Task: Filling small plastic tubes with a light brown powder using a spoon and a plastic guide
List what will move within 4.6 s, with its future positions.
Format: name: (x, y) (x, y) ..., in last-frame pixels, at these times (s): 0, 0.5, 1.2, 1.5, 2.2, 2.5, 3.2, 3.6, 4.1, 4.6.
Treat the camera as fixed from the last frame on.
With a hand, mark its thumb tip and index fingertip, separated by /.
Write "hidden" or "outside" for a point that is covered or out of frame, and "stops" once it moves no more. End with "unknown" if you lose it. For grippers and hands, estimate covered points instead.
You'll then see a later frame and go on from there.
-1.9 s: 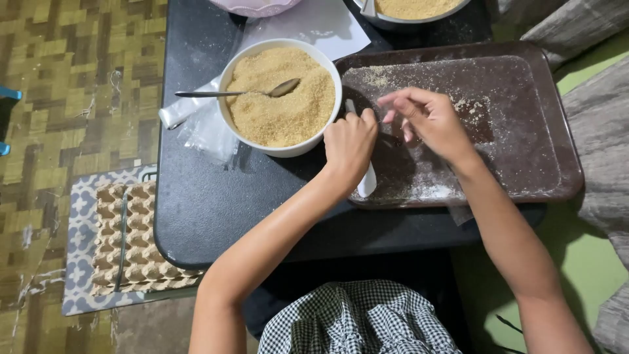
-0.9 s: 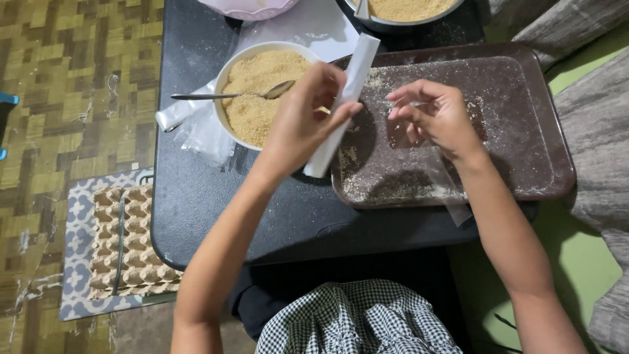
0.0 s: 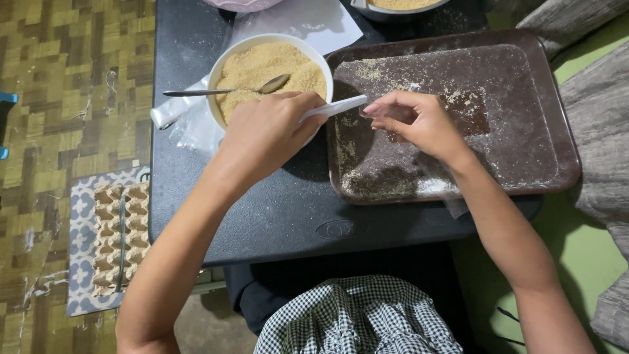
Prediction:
metal spoon: (228, 91) (228, 91) (228, 91) (228, 91) (228, 91) (228, 91) (228, 88) (229, 73) (219, 71) (199, 76)
white folded funnel guide: (316, 112) (317, 114) (324, 121) (327, 119) (318, 98) (330, 100) (344, 84) (343, 83) (344, 86) (342, 89)
narrow clear plastic tube bag: (438, 172) (439, 172) (432, 176) (432, 177) (424, 175) (427, 176) (427, 175) (427, 176) stops
left hand: (315, 121)/(314, 113) (319, 123)/(318, 114) (341, 133)/(334, 120) (343, 134)/(343, 112) (292, 93)/(284, 69) (311, 97)/(310, 74) (146, 80)/(146, 75) (187, 51)/(173, 34) (175, 51)/(172, 31) (140, 66)/(130, 46)
right hand: (371, 121)/(369, 110) (369, 125)/(368, 112) (363, 127)/(358, 128) (365, 127)/(358, 121) (374, 125)/(363, 107) (375, 121)/(365, 112) (376, 115)/(367, 105) (378, 114)/(368, 103) (377, 116)/(363, 109) (377, 115)/(361, 110)

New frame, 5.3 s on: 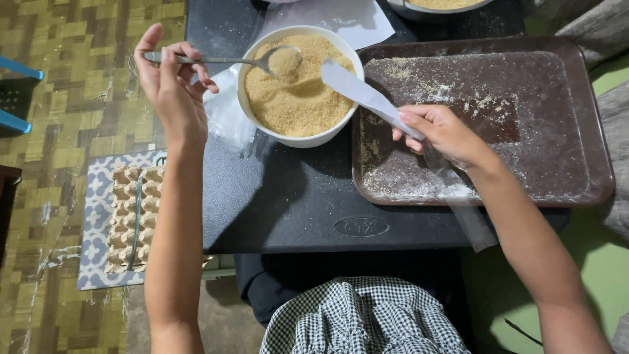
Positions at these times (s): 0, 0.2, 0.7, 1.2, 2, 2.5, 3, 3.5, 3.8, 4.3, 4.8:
metal spoon: (226, 60) (247, 55) (317, 63) (321, 60) (290, 50) (289, 32) (238, 28) (233, 39) (233, 41) (234, 50) (236, 61)
white folded funnel guide: (369, 96) (369, 100) (375, 102) (380, 94) (378, 90) (378, 82) (382, 75) (399, 66) (407, 68) (441, 53) (613, 23)
narrow clear plastic tube bag: (456, 190) (456, 190) (458, 192) (458, 193) (456, 191) (446, 189) (445, 190) (438, 185) (438, 186) (426, 163) (521, 105)
left hand: (168, 50)/(162, 31) (192, 37)/(183, 14) (277, 38)/(278, 21) (279, 42)/(284, 24) (230, 34)/(238, 12) (176, 20)/(212, 18) (147, 46)/(172, 40) (149, 54)/(172, 50) (150, 56)/(173, 51) (142, 57)/(169, 51) (151, 57)/(183, 58)
right hand: (400, 119)/(383, 117) (400, 119)/(387, 130) (403, 116)/(396, 135) (406, 113)/(398, 128) (407, 114)/(392, 115) (408, 111)/(394, 113) (410, 110)/(393, 101) (419, 105)/(397, 91) (422, 108)/(399, 90) (444, 96)/(426, 89) outside/(590, 29)

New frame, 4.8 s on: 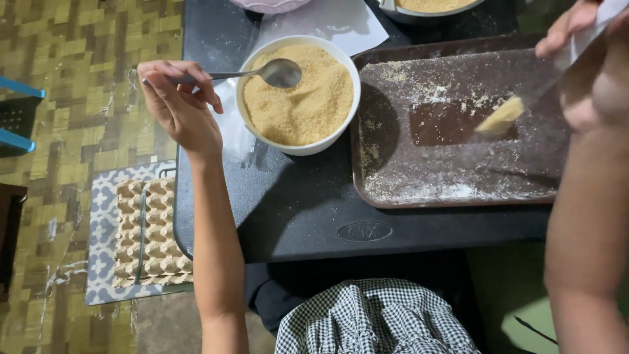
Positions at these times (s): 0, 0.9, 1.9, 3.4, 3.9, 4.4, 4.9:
metal spoon: (232, 75) (246, 83) (238, 79) (281, 83) (265, 72) (240, 59) (238, 60)
white folded funnel guide: (602, 20) (355, 99) (361, 99) (359, 109) (360, 102) (366, 80) (382, 67)
narrow clear plastic tube bag: (516, 104) (447, 153) (442, 162) (441, 165) (438, 164) (433, 162) (433, 159)
left hand: (149, 77)/(180, 76) (186, 78)/(210, 83) (156, 81)/(181, 77) (190, 83)/(217, 81) (174, 81)/(197, 76) (158, 81)/(177, 72) (156, 80)/(179, 74)
right hand: (622, 15)/(580, 26) (384, 117)/(374, 121) (390, 115)/(378, 125) (386, 119)/(370, 129) (386, 115)/(371, 123) (392, 104)/(371, 110) (406, 93)/(380, 95)

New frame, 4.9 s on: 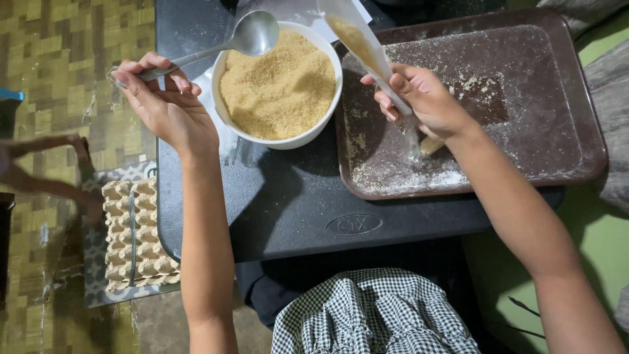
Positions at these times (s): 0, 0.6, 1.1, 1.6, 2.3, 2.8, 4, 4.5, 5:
metal spoon: (209, 51) (208, 60) (198, 59) (200, 65) (203, 67) (225, 67) (224, 71) (180, 57) (179, 55)
white folded funnel guide: (365, 51) (423, 19) outside (445, 36) (339, 78) (333, 94) (332, 86) (336, 67) (346, 44)
narrow clear plastic tube bag: (423, 148) (423, 137) (494, 87) (457, 113) (418, 141) stops
left hand: (118, 76)/(144, 69) (124, 75)/(150, 70) (119, 76)/(145, 70) (137, 79)/(167, 72) (114, 73)/(149, 68) (130, 74)/(162, 69) (120, 84)/(154, 76) (78, 94)/(103, 76) (81, 89)/(107, 74)
right hand: (391, 79)/(365, 82) (419, 57)/(403, 59) outside unknown

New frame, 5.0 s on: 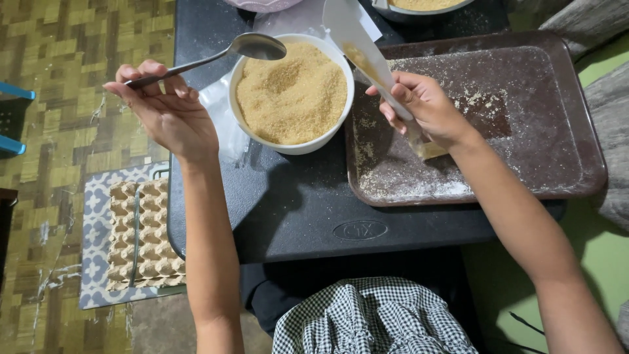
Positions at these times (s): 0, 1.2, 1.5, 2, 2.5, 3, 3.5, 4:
metal spoon: (206, 61) (228, 71) (228, 67) (249, 82) (229, 71) (256, 76) (288, 87) (268, 87)
white folded funnel guide: (364, 57) (609, 9) (492, 14) (348, 78) (350, 84) (351, 99) (351, 101) (342, 96)
narrow clear plastic tube bag: (425, 148) (498, 106) (487, 122) (421, 141) (417, 147) stops
left hand: (115, 89)/(140, 76) (162, 77)/(194, 73) (162, 83)/(193, 74) (191, 83)/(222, 85) (146, 82)/(176, 77) (164, 82)/(194, 81) (207, 83)/(235, 84) (181, 89)/(212, 83)
right hand: (395, 91)/(369, 95) outside/(579, 15) (505, 19)/(461, 27) (380, 96)/(370, 99) (377, 102)/(366, 106) (373, 109)/(358, 117) stops

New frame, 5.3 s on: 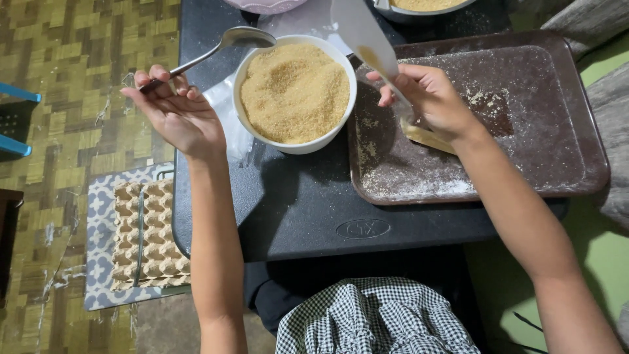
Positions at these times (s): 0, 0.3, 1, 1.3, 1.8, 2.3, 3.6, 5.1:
metal spoon: (207, 56) (209, 56) (230, 63) (232, 65) (229, 68) (253, 86) (279, 82) (218, 62)
white folded funnel guide: (372, 51) (389, 32) (559, 4) (508, 7) (476, 15) (347, 87) (343, 98) (353, 58)
narrow clear plastic tube bag: (413, 132) (413, 127) (465, 94) (456, 99) (501, 115) (428, 138) (424, 143) (414, 137)
left hand: (126, 93)/(147, 80) (127, 93)/(149, 81) (143, 84)/(176, 71) (160, 85)/(190, 72) (160, 90)/(194, 71) (187, 82)/(223, 86) (194, 85)/(223, 84) (132, 98)/(152, 84)
right hand: (395, 79)/(372, 87) (405, 73)/(381, 69) (568, 3)/outside outside/(484, 7) (484, 18)/(460, 42) (380, 99)/(376, 107) (369, 107)/(357, 123) (382, 78)/(365, 98)

